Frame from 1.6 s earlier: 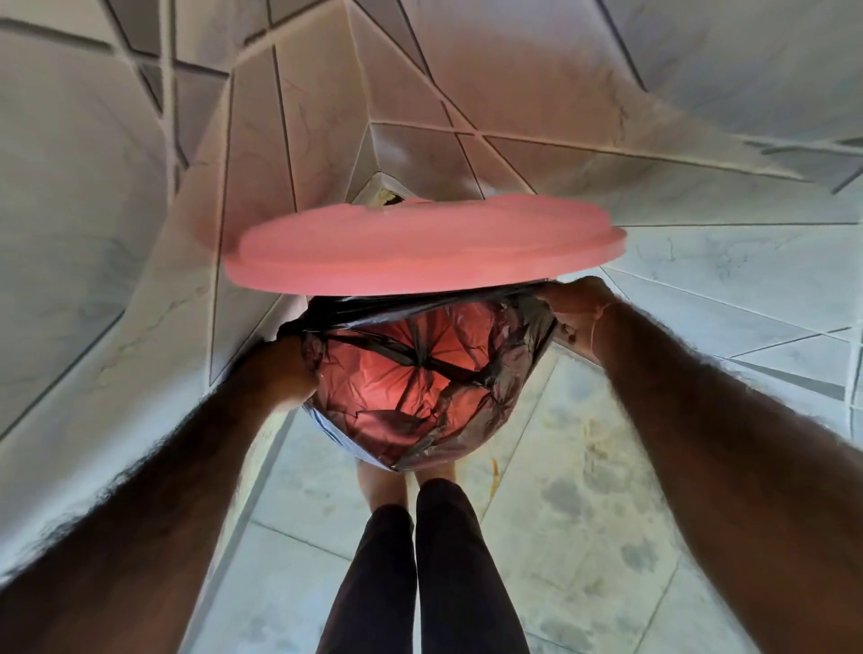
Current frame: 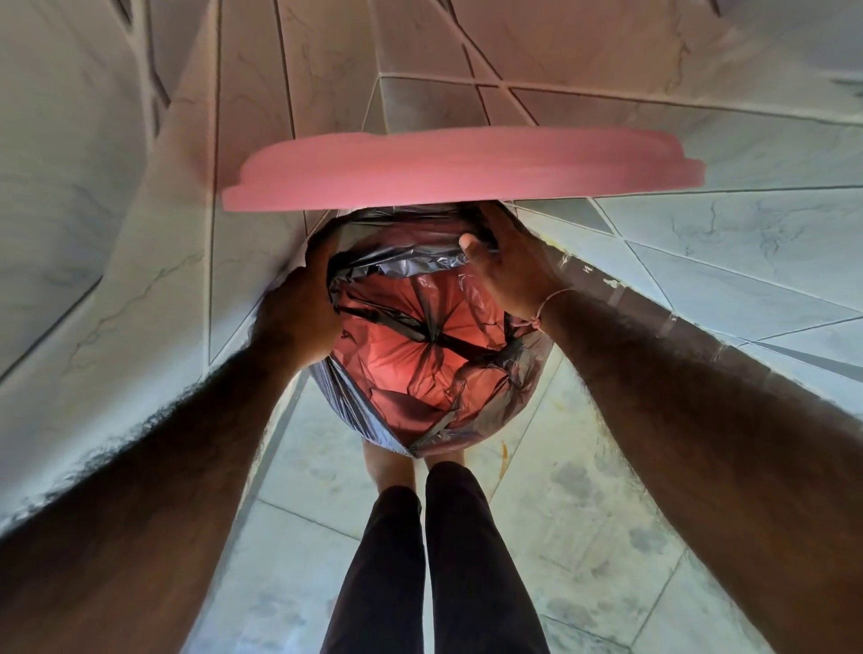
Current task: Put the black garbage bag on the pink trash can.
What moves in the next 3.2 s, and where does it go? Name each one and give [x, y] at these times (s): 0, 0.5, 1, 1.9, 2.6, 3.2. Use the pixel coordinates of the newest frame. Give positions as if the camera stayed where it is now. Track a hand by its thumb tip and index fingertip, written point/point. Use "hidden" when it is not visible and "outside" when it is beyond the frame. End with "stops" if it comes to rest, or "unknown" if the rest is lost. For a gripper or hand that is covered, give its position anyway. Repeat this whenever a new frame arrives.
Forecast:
black garbage bag: [431, 333] [427, 339] [423, 348] stops
pink trash can lid: [461, 169] [461, 169] [461, 169] [461, 169] [461, 169] [432, 289]
left hand: [336, 303]/[341, 218] [309, 334]/[338, 302] [287, 349]/[301, 361] [320, 414]/[333, 410] [290, 419]/[296, 402] [263, 296]/[292, 304]
right hand: [466, 236]/[468, 207] [529, 262]/[521, 299] [552, 319]/[517, 342] [498, 432]/[497, 393] [526, 431]/[526, 420] [608, 278]/[599, 287]

